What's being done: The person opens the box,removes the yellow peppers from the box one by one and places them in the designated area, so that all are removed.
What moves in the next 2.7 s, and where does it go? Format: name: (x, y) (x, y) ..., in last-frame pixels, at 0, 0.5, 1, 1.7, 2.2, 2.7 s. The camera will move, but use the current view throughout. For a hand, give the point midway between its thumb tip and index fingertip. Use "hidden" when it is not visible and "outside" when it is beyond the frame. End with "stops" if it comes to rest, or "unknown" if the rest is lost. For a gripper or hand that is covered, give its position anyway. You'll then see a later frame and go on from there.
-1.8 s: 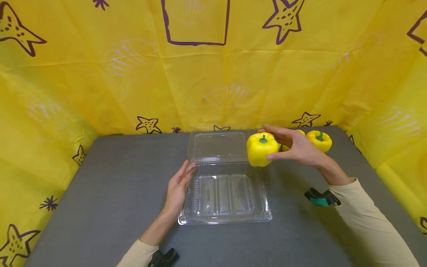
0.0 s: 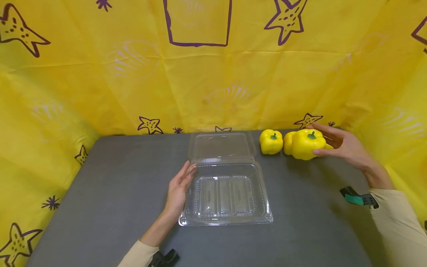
yellow bell pepper: (308, 145) (328, 139) (343, 137) (356, 137) (350, 142) (347, 145)
right hand: (313, 138) (334, 133) (349, 130) (362, 128) (353, 133) (349, 137)

